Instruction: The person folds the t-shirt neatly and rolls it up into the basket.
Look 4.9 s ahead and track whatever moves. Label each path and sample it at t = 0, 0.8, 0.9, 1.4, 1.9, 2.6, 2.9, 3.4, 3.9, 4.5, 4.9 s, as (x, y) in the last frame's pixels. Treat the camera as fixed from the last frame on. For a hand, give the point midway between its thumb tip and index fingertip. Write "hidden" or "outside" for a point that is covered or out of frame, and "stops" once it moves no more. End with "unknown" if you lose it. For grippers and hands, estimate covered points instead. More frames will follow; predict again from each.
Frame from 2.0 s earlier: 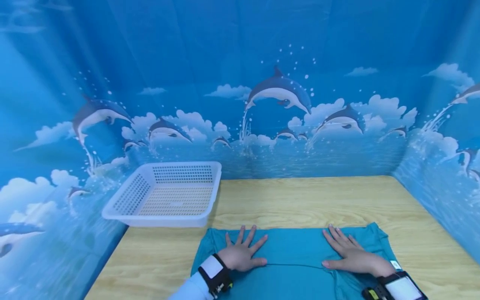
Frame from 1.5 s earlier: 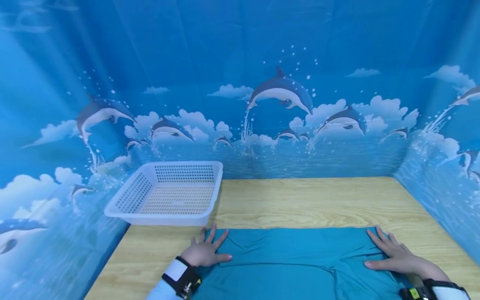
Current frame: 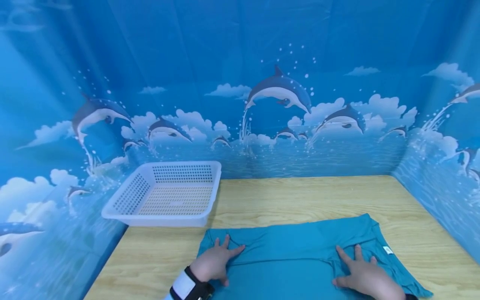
teal t-shirt: (296, 263) (291, 240) (290, 238) (289, 234) (290, 233) (295, 234) (296, 235) (295, 234) (289, 233) stops
left hand: (236, 266) (248, 264) (250, 263) (258, 262) (267, 257) (301, 212) (319, 217) (315, 219) (300, 211) (289, 207) (290, 207)
right hand: (334, 266) (324, 227) (323, 224) (314, 214) unknown

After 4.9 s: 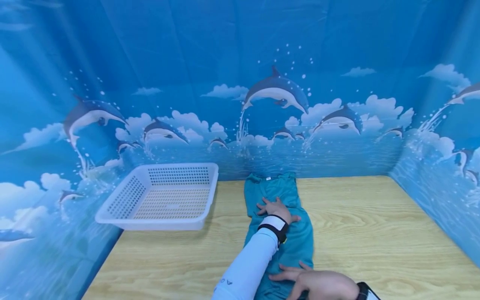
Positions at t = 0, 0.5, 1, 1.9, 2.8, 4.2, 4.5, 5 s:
teal t-shirt: (287, 238) (285, 237) (279, 236) (279, 236) (279, 234) (275, 226) stops
left hand: (288, 208) (287, 206) (260, 245) (256, 272) (250, 266) (258, 251) (260, 266) (257, 269)
right hand: outside outside (292, 276) (307, 280) (310, 269) (293, 252) (298, 269) (304, 265)

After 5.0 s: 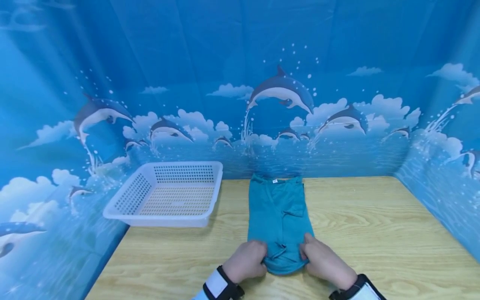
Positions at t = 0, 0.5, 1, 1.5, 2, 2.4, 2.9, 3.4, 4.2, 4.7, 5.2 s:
teal t-shirt: (280, 225) (280, 238) (280, 234) (280, 234) (280, 235) (283, 232) (281, 230) (281, 227) (278, 234) (275, 249) (276, 253)
left hand: (261, 267) (261, 279) (261, 255) (260, 257) (264, 252) (278, 255) (283, 265) (277, 252) (276, 251) (268, 254) (269, 254)
right hand: (308, 264) (306, 268) (301, 255) (287, 263) (291, 262) (291, 252) (293, 243) (293, 241) (287, 247) (281, 258) (289, 265)

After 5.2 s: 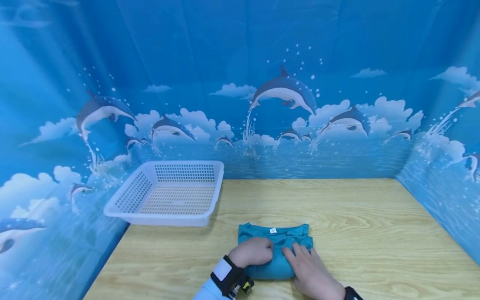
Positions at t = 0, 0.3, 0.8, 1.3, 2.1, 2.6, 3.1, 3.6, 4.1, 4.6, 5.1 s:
teal t-shirt: (277, 253) (281, 255) (286, 255) (290, 262) (286, 267) (282, 269) (286, 267) (290, 267) (288, 266) stops
left hand: (270, 255) (278, 249) (300, 268) (288, 264) (274, 268) (270, 268) (278, 253) (286, 239) (281, 241) (245, 248) (246, 262)
right hand: (289, 266) (292, 263) (296, 260) unknown

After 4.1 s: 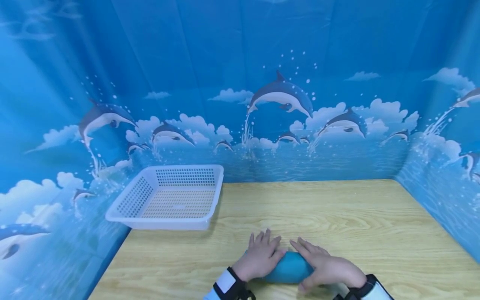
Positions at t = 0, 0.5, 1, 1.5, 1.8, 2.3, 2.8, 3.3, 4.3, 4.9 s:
teal t-shirt: (287, 268) (285, 267) (285, 268) (285, 264) (283, 260) (278, 247) (258, 218) (207, 205) (173, 207) (177, 214)
left hand: (281, 243) (245, 250) (245, 263) (246, 261) (246, 257) (240, 245) (220, 214) (176, 198) (146, 200) (155, 209)
right hand: (295, 262) (321, 257) (321, 270) (320, 267) (318, 263) (313, 246) (290, 216) (236, 203) (195, 206) (198, 206)

